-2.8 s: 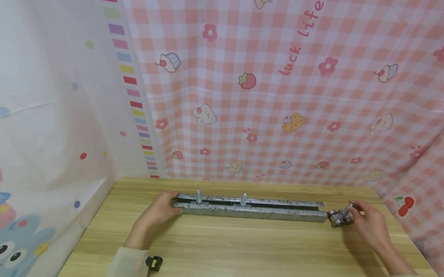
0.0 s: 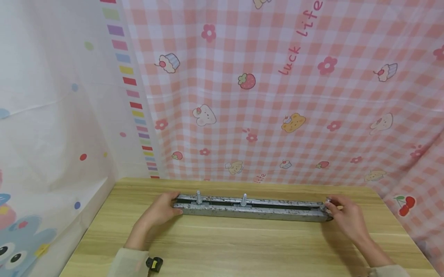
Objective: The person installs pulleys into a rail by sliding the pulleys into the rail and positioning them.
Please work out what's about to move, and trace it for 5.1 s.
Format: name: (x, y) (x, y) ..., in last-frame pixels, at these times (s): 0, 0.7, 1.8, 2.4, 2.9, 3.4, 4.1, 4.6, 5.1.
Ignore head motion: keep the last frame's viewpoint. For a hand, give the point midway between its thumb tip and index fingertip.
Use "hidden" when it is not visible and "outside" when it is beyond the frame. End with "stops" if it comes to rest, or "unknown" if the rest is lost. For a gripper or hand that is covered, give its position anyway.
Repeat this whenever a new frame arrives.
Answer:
metal four-wheel pulley with bolt: (323, 209) (317, 208) (309, 206) (305, 206) (302, 206) (299, 206) (295, 206) (291, 206) (290, 206)
right hand: (320, 197) (314, 197) (306, 196) (302, 196) (299, 196) (296, 196) (292, 196) (289, 196) (288, 196)

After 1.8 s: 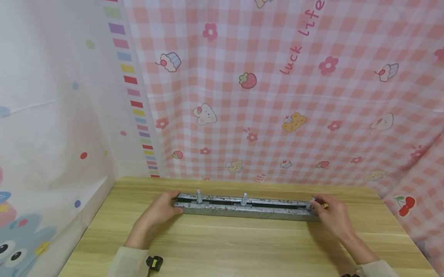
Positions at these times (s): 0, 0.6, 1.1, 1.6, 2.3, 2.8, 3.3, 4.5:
metal four-wheel pulley with bolt: (309, 206) (306, 206) (303, 206) (299, 206) (295, 206) (291, 206) (290, 206) (288, 205)
right hand: (306, 196) (302, 195) (299, 195) (296, 195) (292, 196) (289, 195) (288, 196) (285, 196)

